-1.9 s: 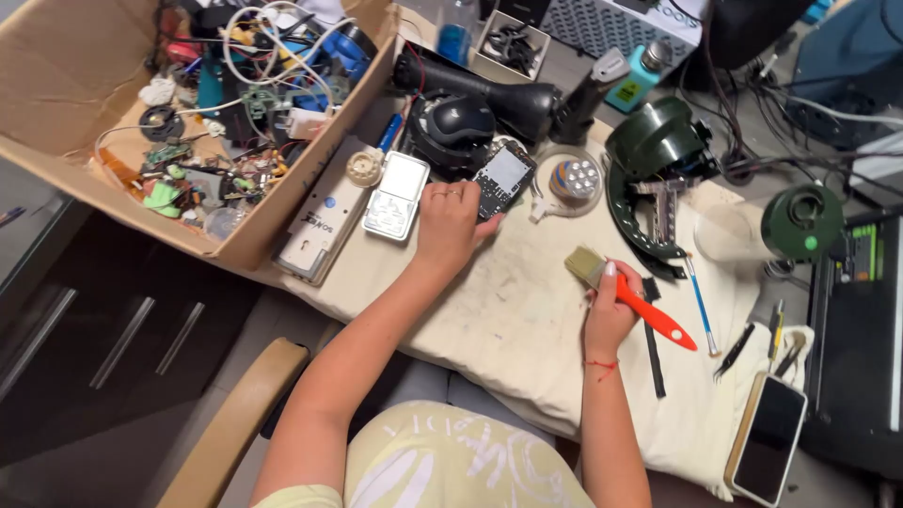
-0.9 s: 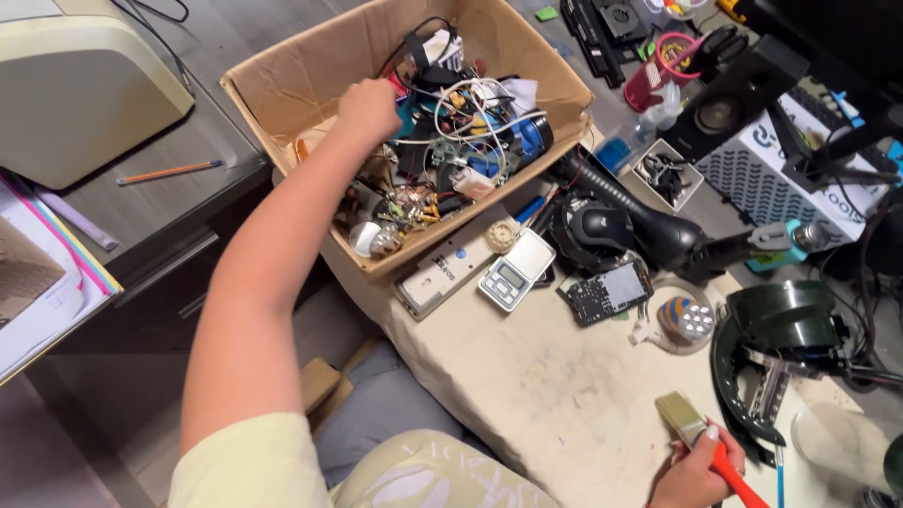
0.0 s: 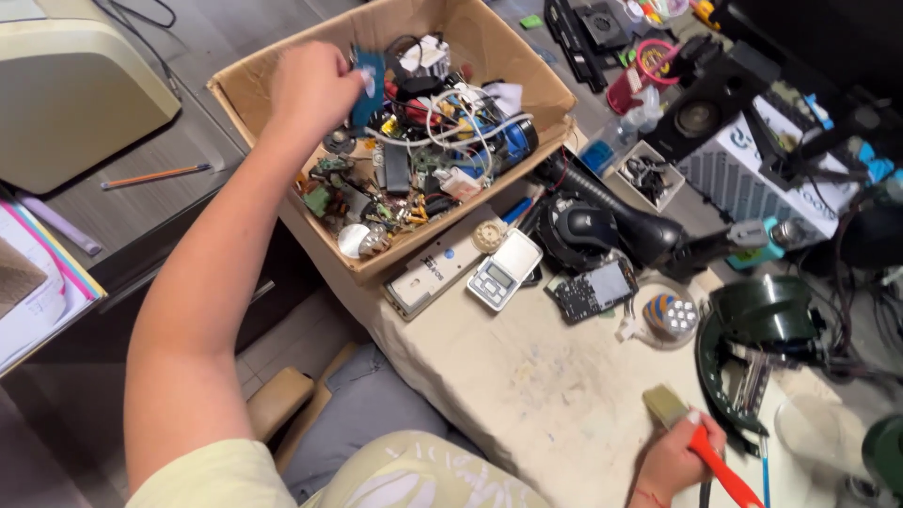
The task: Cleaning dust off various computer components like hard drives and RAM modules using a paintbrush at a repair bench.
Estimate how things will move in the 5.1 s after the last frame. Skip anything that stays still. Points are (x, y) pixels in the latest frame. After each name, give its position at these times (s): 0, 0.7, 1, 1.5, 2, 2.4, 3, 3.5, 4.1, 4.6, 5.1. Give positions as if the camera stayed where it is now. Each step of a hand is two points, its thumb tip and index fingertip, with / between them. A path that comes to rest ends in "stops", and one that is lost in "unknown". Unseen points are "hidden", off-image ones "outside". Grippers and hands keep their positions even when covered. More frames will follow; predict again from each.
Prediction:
laptop hard drive with teal circuit board: (365, 87) (585, 216) (603, 375) (582, 400) (580, 405) (578, 403) (586, 399) (587, 403) (590, 404) (595, 420) (592, 434)
red-handled paintbrush: (701, 447) (687, 452) (704, 458) (690, 444) (664, 400) (639, 390) (652, 403) (636, 434) (615, 455) (685, 438) (697, 448)
left hand: (361, 74)/(347, 102) (562, 198)/(538, 217) (608, 357)/(591, 358) (576, 402)/(563, 371) (548, 429)/(590, 357) (549, 426)/(593, 351) (556, 424)/(596, 355) (557, 427)/(596, 363) (560, 432)/(598, 364) (577, 454)/(639, 386) (582, 450)/(641, 407)
right hand: (696, 417)/(700, 416) (687, 417)/(684, 416) (703, 422)/(711, 418) (662, 404)/(670, 398) (629, 380)/(632, 373) (606, 371)/(610, 361) (622, 379)/(627, 375) (605, 414)/(607, 409) (589, 450)/(588, 443) (679, 409)/(681, 402) (693, 408)/(699, 402)

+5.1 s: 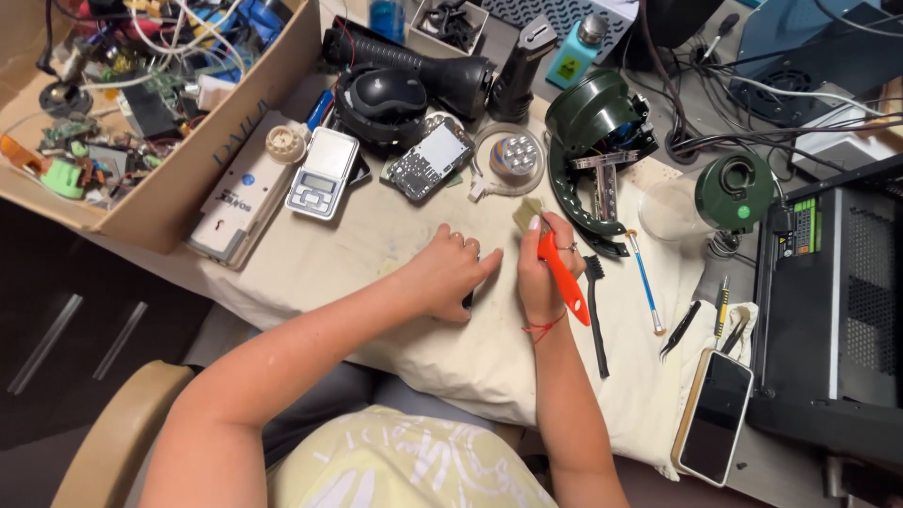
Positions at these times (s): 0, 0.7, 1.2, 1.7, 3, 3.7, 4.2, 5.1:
laptop hard drive with teal circuit board: (468, 294) (471, 273) (452, 267) (449, 251) (451, 259) (454, 262) (451, 252) (451, 252)
red-handled paintbrush: (553, 260) (578, 256) (536, 245) (463, 299) (471, 333) (521, 325) (511, 284) (533, 240)
left hand: (465, 312)/(502, 248) (465, 315)/(471, 247) (439, 310)/(435, 247) (443, 299)/(428, 230) (439, 310)/(423, 231) (452, 310)/(443, 244) (427, 291)/(441, 241) (534, 260)/(521, 259)
right hand: (539, 225)/(542, 217) (560, 221)/(565, 213) (493, 226)/(495, 210) (418, 282)/(429, 268) (431, 310)/(443, 304) (492, 298)/(501, 295) (511, 307)/(529, 290) (683, 399)/(740, 420)

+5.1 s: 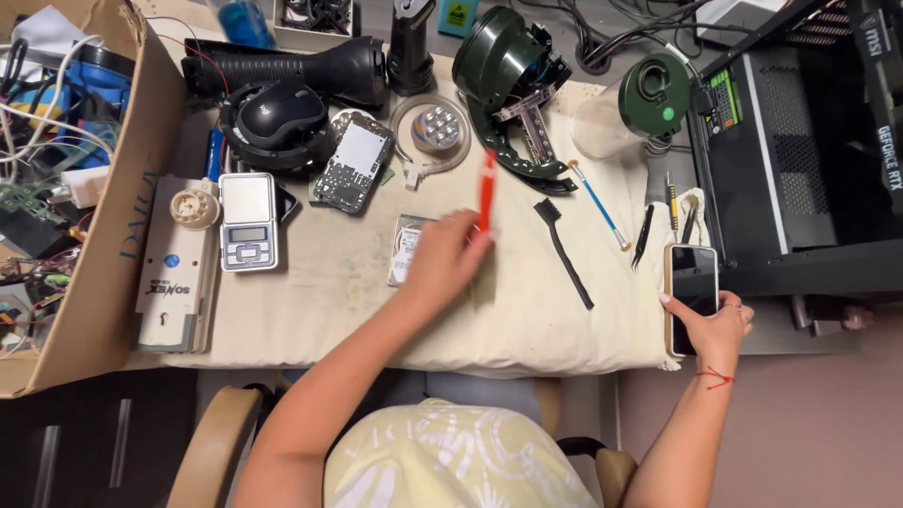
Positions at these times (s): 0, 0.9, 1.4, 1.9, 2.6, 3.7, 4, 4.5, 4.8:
red-handled paintbrush: (485, 212) (459, 233) (454, 224) (424, 244) (406, 255) (440, 291) (476, 254) (425, 180) (476, 254)
left hand: (493, 233)/(480, 234) (417, 274)/(412, 225) (408, 301)/(403, 215) (405, 298)/(397, 213) (403, 301)/(392, 216) (410, 317)/(400, 227) (411, 297)/(400, 228) (412, 302)/(394, 219) (418, 295)/(396, 216)
right hand: (664, 299)/(716, 297) (430, 244)/(441, 242) (426, 238)/(436, 232) (402, 257)/(413, 250) (386, 261)/(398, 253) (419, 300)/(429, 289) (452, 273)/(471, 273) (404, 192)/(422, 202) (450, 264)/(465, 258)

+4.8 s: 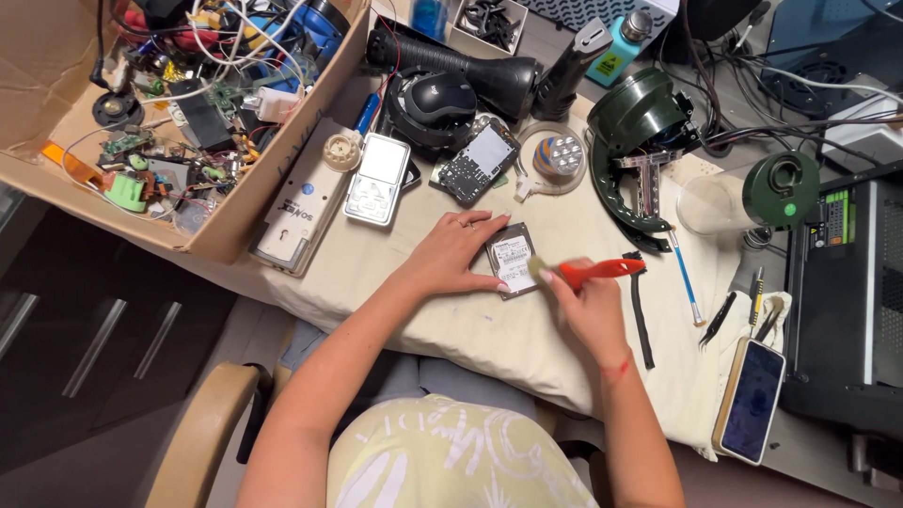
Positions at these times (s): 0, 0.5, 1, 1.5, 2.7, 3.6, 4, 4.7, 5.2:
laptop hard drive with teal circuit board: (514, 260) (526, 264) (486, 232) (472, 264) stops
red-handled paintbrush: (583, 271) (655, 295) (577, 274) stops
small black toothbrush-style brush: (639, 310) (639, 310) (640, 280) (630, 279) (550, 283) (529, 295) (532, 302) (542, 296) (519, 302)
left hand: (507, 293)/(508, 217) (532, 299)/(529, 216) (470, 214)/(495, 226) (455, 271)/(442, 275) (459, 339)/(485, 265) (465, 327)/(486, 265) (472, 312)/(483, 265) (473, 312)/(483, 257) (466, 320)/(468, 234)
right hand: (541, 276)/(554, 276) (603, 285)/(610, 295) (615, 291)/(627, 297) (636, 288)/(630, 284) (514, 288)/(541, 295) (495, 297)/(517, 299) (498, 309)/(521, 312) (503, 306)/(529, 307) (482, 312)/(508, 310)

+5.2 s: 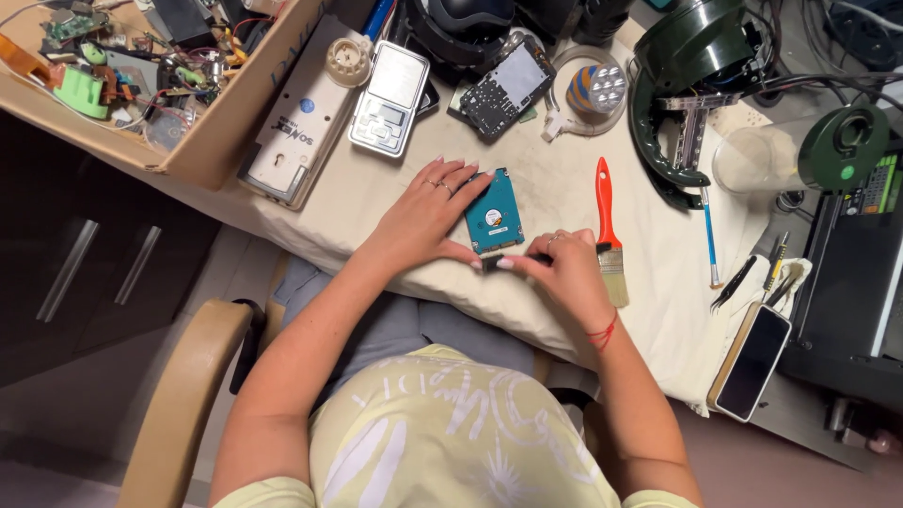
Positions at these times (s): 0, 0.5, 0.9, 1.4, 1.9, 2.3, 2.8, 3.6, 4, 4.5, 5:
laptop hard drive with teal circuit board: (492, 212) (491, 210) (492, 211) (471, 244) (474, 231) (474, 232) (469, 234) (462, 237) (472, 245) stops
small black toothbrush-style brush: (546, 257) (545, 255) (565, 257) (572, 247) (538, 275) (557, 266) (529, 256) (498, 220) (543, 246) (540, 263) (547, 245)
left hand: (481, 271)/(490, 175) (485, 272)/(486, 170) (488, 265)/(488, 176) (439, 274)/(488, 207) (477, 268)/(459, 203) (469, 267)/(459, 209) (462, 267)/(466, 212) (459, 267)/(462, 230) stops
right hand: (499, 263)/(525, 262) (497, 254)/(522, 256) (520, 262)/(545, 265) (558, 242)/(565, 237) (525, 273)/(520, 240) (554, 261)/(544, 228) (517, 251)/(503, 220) (490, 217)/(474, 182) (535, 247)/(521, 211) (529, 259)/(527, 248) (536, 235)/(541, 239)

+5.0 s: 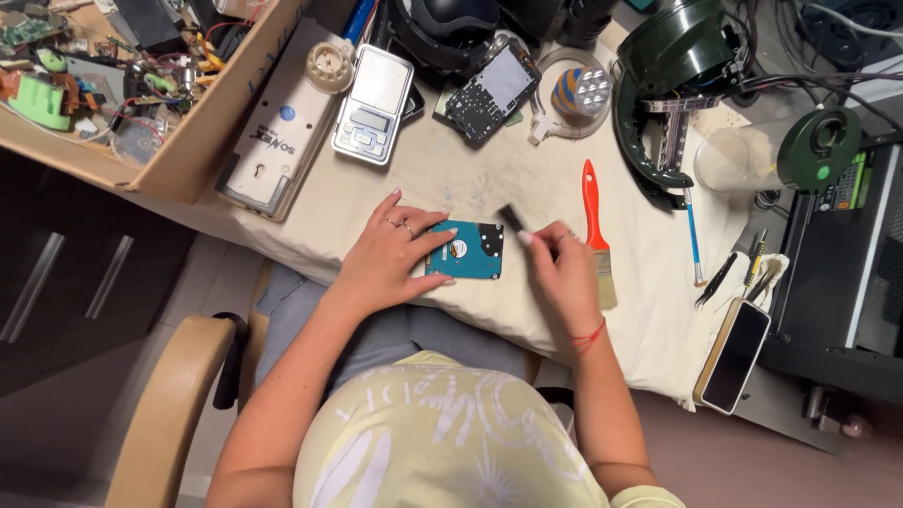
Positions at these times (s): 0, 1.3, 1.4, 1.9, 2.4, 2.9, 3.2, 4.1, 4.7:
laptop hard drive with teal circuit board: (464, 250) (463, 249) (465, 249) (458, 225) (462, 220) (489, 230) (486, 234) (488, 245) (487, 244)
small black toothbrush-style brush: (538, 248) (543, 236) (531, 258) (556, 223) (524, 239) (547, 252) (580, 237) (590, 270) (522, 256)
left hand: (451, 277)/(452, 234) (448, 279)/(450, 214) (448, 278)/(451, 215) (433, 254)/(448, 222) (446, 247)/(422, 184) (463, 247)/(456, 218) (466, 242)/(460, 224) (459, 243)/(468, 238) (462, 245)/(470, 238)
right hand: (526, 239)/(531, 242) (539, 231)/(538, 230) (516, 250)/(516, 252) (547, 217)/(547, 214) (510, 230)/(508, 230) (530, 239)/(530, 241) (573, 226)/(572, 231) (546, 254)/(569, 277) (484, 252)/(508, 269)

